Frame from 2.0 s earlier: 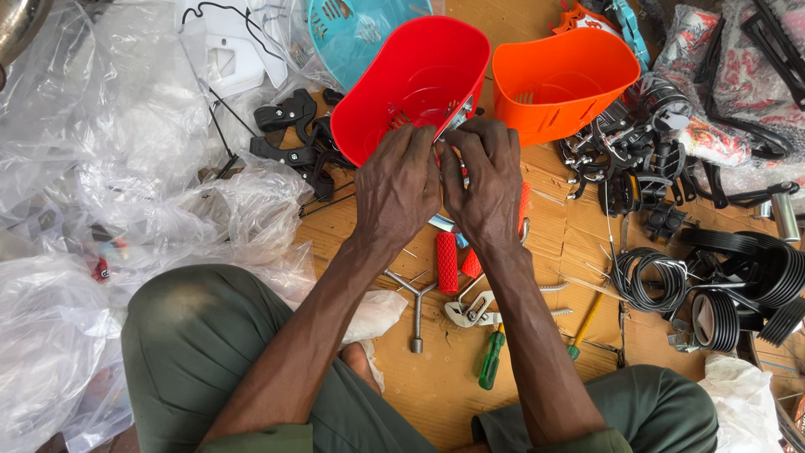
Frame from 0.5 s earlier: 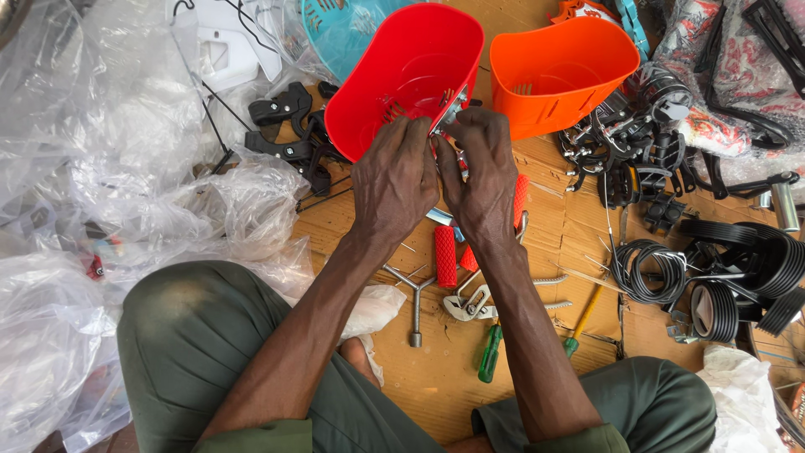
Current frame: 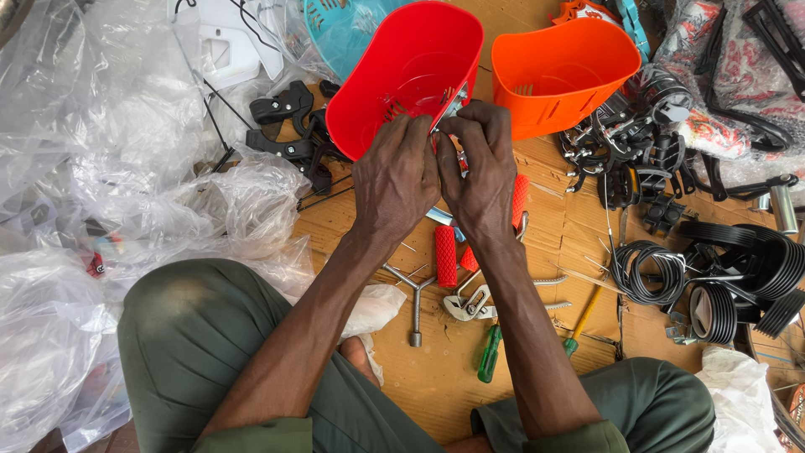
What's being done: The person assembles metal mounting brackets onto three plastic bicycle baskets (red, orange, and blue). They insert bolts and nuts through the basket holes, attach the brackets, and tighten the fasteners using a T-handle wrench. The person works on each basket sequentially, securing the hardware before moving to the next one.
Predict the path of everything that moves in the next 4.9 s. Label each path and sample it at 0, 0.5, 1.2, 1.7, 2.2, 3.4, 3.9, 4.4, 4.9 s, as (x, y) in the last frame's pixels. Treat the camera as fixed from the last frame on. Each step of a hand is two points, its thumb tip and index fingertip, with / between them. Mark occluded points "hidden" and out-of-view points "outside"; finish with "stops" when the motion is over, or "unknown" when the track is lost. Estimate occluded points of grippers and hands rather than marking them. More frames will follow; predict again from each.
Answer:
Y-shaped socket wrench: (418, 289) (418, 289) (418, 289) (418, 289) (418, 289) (418, 289) (412, 289) (517, 223) (483, 165)
metal mounting bracket: (453, 111) (452, 110) (451, 110) (450, 111) (422, 137) (430, 146) (429, 127) (435, 143) (440, 145)
left hand: (425, 143)/(423, 126) (424, 146)/(423, 130) (418, 160)/(423, 123) (420, 142)/(421, 126) (405, 99)/(401, 133) (410, 122)/(408, 95) (407, 109)/(407, 90) (417, 119)/(415, 106) (424, 128)/(423, 119)
right hand: (439, 138)/(445, 126) (438, 137)/(443, 128) (439, 141)/(448, 127) (442, 134)/(447, 126) (448, 146)/(436, 141) (430, 198)/(445, 198) (408, 293)/(405, 275) (485, 223)/(484, 212) (473, 165)/(475, 145)

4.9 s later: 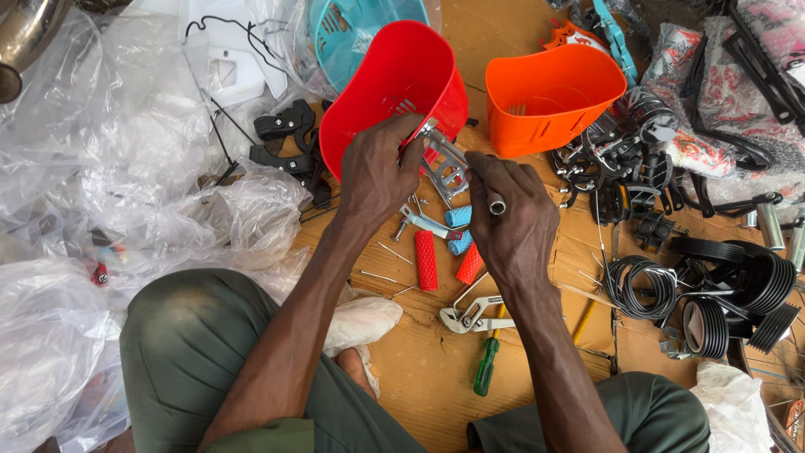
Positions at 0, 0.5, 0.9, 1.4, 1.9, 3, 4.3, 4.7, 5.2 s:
red plastic basket: (394, 98) (393, 100) (391, 104) (392, 101) (396, 97) (392, 100) (394, 78) stops
Y-shaped socket wrench: (478, 174) (476, 176) (482, 171) (478, 179) (474, 181) (470, 181) (466, 174) stops
metal mounting bracket: (438, 156) (439, 158) (443, 161) (438, 161) (440, 162) (437, 164) (443, 124) (443, 132) (446, 136)
left hand: (423, 140)/(421, 131) (420, 150)/(419, 139) (419, 150)/(416, 135) (417, 149)/(415, 134) (420, 152)/(415, 135) (417, 154)/(409, 139) (406, 139)/(403, 127) (400, 142)/(402, 129) (410, 147)/(407, 130)
right hand: (469, 175)/(471, 155) (468, 188)/(473, 151) (473, 175)/(482, 182) (479, 192)/(489, 167) (477, 170)/(463, 205) (476, 176)/(472, 207) (462, 178)/(467, 179) (470, 203)/(464, 173) (463, 172)/(481, 179)

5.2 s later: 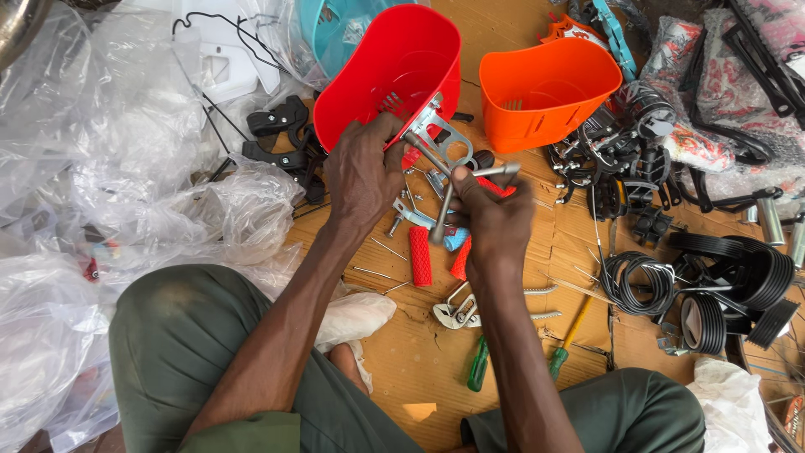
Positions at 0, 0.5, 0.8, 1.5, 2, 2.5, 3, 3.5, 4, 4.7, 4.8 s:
red plastic basket: (390, 81) (390, 81) (389, 83) (389, 87) (387, 86) (393, 86) (390, 89) (396, 82) (496, 114) (653, 222) (645, 218)
Y-shaped socket wrench: (454, 175) (457, 173) (462, 176) (454, 181) (450, 182) (454, 182) (448, 191) (432, 261) stops
metal mounting bracket: (440, 133) (439, 133) (438, 139) (436, 143) (434, 134) (439, 142) (438, 150) (435, 132) (473, 202) (572, 225) (563, 217)
left hand: (404, 145)/(401, 128) (402, 144)/(394, 138) (404, 153)/(395, 147) (401, 154)/(390, 146) (399, 151)/(389, 147) (401, 153)/(396, 132) (400, 154)/(394, 149) (397, 139)/(399, 120) (441, 192)/(454, 173) (391, 153)/(368, 113) (386, 155)/(364, 115)
right hand: (457, 169)/(476, 176) (466, 191)/(467, 161) (481, 158)/(462, 179) (451, 188)/(460, 180) (462, 175)/(454, 191) (454, 194)/(456, 177) (461, 178)/(439, 206) (429, 248)/(438, 283) (511, 168)/(490, 170) (634, 236)/(563, 234) (597, 213)/(548, 222)

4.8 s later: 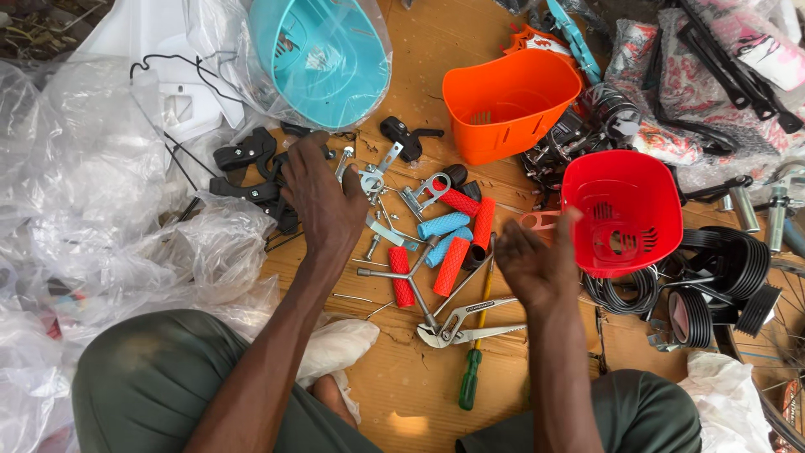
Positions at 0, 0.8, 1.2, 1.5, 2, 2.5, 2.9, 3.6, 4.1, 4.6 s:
orange plastic basket: (509, 106) (350, 119) (311, 123) (344, 147) (303, 114) (288, 107) (312, 113) (341, 120) (342, 134) (342, 134)
left hand: (353, 173)/(326, 137) (409, 178)/(380, 134) (266, 126)/(270, 97) (310, 105)/(295, 113) (229, 95)/(234, 120) (194, 104)/(209, 131) (242, 101)/(251, 118) (387, 167)/(394, 150) (419, 190)/(420, 192) (405, 183)/(399, 206)
right hand: (570, 209)/(525, 221) (420, 182)/(423, 144) (412, 205)/(404, 196) (386, 206)/(395, 201) (395, 197)/(373, 185) (463, 180)/(456, 171) (392, 208)/(390, 197) (431, 188)/(419, 200) (440, 184)/(429, 202) (414, 201)/(418, 195)

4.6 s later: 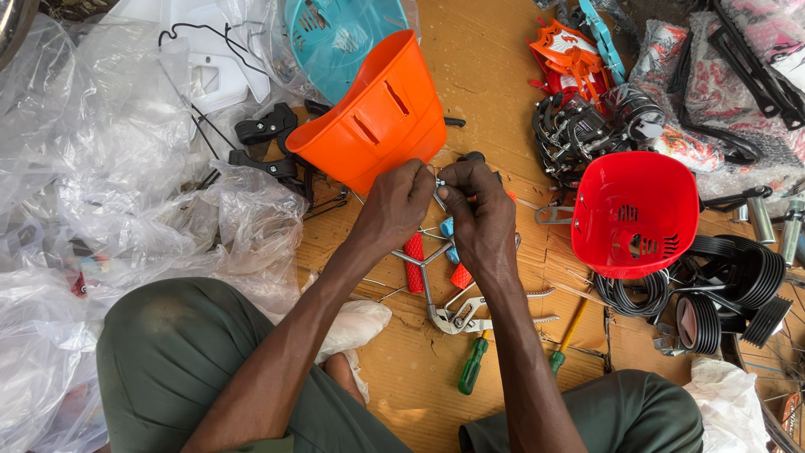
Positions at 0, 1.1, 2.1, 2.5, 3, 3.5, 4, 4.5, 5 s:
metal mounting bracket: (447, 176) (447, 176) (447, 176) (447, 176) (447, 176) (444, 212) (452, 171) (411, 153) (413, 163)
small silver bolt: (439, 184) (361, 106) (372, 114) (378, 121) (364, 96) (396, 114) (405, 119) (412, 124) (411, 128)
left hand: (431, 169)/(422, 193) (349, 93)/(360, 116) (357, 98)/(374, 125) (363, 106)/(355, 143) (358, 113)/(357, 113) (392, 124)/(398, 119) (400, 135)/(403, 124) (401, 128)/(406, 135) (403, 150)/(402, 137)
right hand: (439, 189)/(444, 183) (360, 181)/(420, 96) (349, 205)/(400, 115) (350, 203)/(400, 113) (425, 152)/(440, 123) (462, 196)/(480, 195) (472, 179)/(471, 173) (441, 149)/(440, 145) (480, 189)/(476, 175)

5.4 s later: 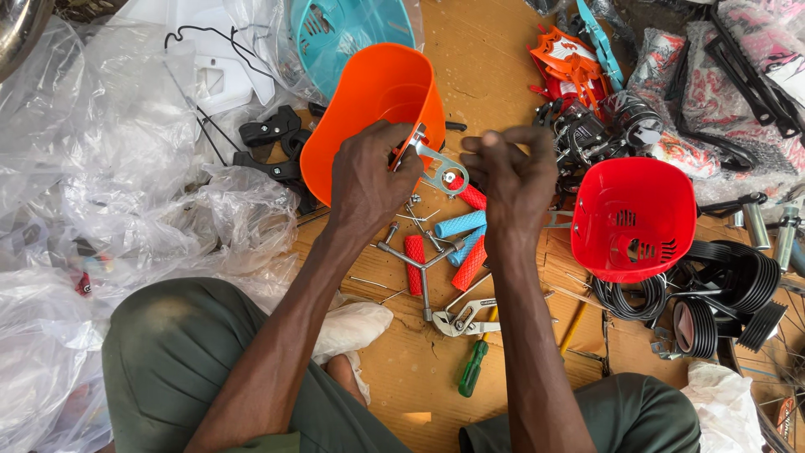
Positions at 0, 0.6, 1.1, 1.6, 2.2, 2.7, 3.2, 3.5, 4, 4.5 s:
orange plastic basket: (374, 122) (374, 123) (372, 120) (374, 121) (373, 122) (373, 122) (372, 122) (372, 122) (340, 76) (350, 94)
metal mounting bracket: (436, 165) (417, 148) (422, 146) (422, 146) (426, 150) (428, 149) (415, 145) (413, 142) (277, 55) (318, 69)
left hand: (415, 155)/(415, 140) (422, 156)/(416, 148) (417, 153)/(415, 145) (417, 155)/(416, 140) (416, 157)/(415, 137) (417, 154)/(414, 138) (409, 153)/(411, 137) (408, 153)/(411, 134) (274, 62)/(277, 41) (305, 83)/(308, 55)
right hand: (490, 140)/(500, 140) (426, 142)/(432, 137) (425, 142)/(428, 132) (434, 144)/(437, 133) (428, 156)/(429, 145) (428, 151)/(437, 134) (420, 140)/(430, 136) (423, 141)/(424, 138) (465, 156)/(462, 151) (471, 176)/(467, 170)

